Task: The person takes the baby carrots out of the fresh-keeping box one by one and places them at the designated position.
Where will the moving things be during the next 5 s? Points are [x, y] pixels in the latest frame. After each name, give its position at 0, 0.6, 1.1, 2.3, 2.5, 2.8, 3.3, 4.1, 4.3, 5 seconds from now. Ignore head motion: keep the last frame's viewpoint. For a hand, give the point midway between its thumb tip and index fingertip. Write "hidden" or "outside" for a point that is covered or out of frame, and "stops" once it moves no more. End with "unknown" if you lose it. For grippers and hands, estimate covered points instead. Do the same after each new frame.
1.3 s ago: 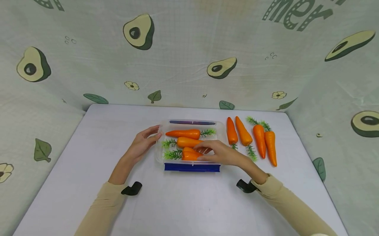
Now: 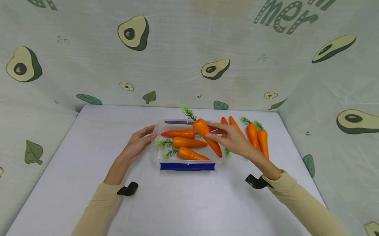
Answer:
orange toy carrot with green leaves: [207, 136] [228, 141] [240, 153] [241, 168] stops
right hand: [208, 132] [232, 136] [245, 148] [244, 162] [245, 161] [245, 155] [231, 142] [200, 142] [196, 145] [189, 155]

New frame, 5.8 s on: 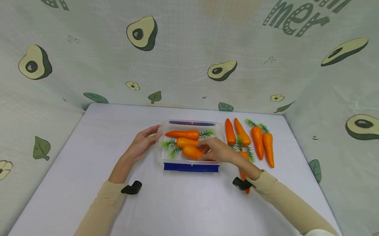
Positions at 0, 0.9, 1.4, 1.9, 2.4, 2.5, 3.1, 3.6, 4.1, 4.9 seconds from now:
orange toy carrot with green leaves: [197, 154] [216, 136] [235, 139] [248, 147] [258, 158] [259, 160] [261, 167] [263, 169] [261, 171] [261, 171]
right hand: [198, 155] [218, 137] [239, 139] [252, 147] [263, 156] [264, 158] [266, 166] [269, 165] [263, 153] [235, 137]

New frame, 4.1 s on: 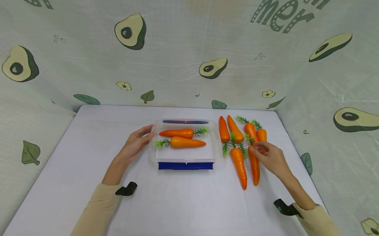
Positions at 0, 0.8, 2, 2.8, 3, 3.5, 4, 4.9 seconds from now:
orange toy carrot with green leaves: [187, 142] [187, 142] [187, 142] [185, 144] [186, 147] [188, 145] [193, 141] [208, 129]
right hand: [255, 149] [227, 134] [186, 134] [177, 144] [179, 147] [182, 146] [187, 140] [206, 125]

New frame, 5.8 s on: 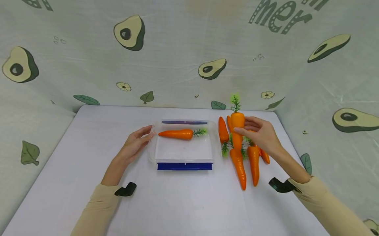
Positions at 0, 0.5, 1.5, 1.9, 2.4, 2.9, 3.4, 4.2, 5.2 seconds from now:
orange toy carrot with green leaves: [237, 132] [253, 143] [267, 176] [267, 178] stops
right hand: [242, 124] [261, 136] [274, 168] [271, 170] [274, 165] [264, 146] [245, 133] [212, 127] [186, 135]

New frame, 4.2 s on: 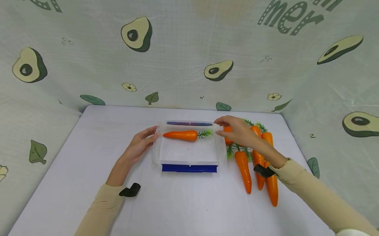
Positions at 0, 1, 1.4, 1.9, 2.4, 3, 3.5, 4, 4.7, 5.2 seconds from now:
orange toy carrot with green leaves: [182, 136] [182, 136] [181, 136] [181, 137] [181, 138] [187, 135] [195, 128] [209, 122] [234, 131] [240, 147]
right hand: [218, 129] [191, 137] [188, 139] [188, 140] [188, 141] [194, 139] [201, 135] [215, 131] [241, 140] [246, 154]

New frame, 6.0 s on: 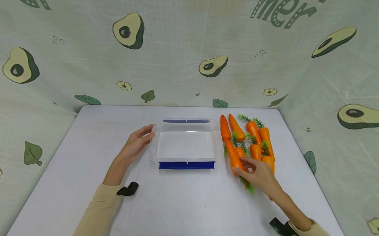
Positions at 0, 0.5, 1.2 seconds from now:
orange toy carrot with green leaves: [233, 157] [231, 162] [225, 166]
right hand: [239, 166] [235, 173] [234, 171]

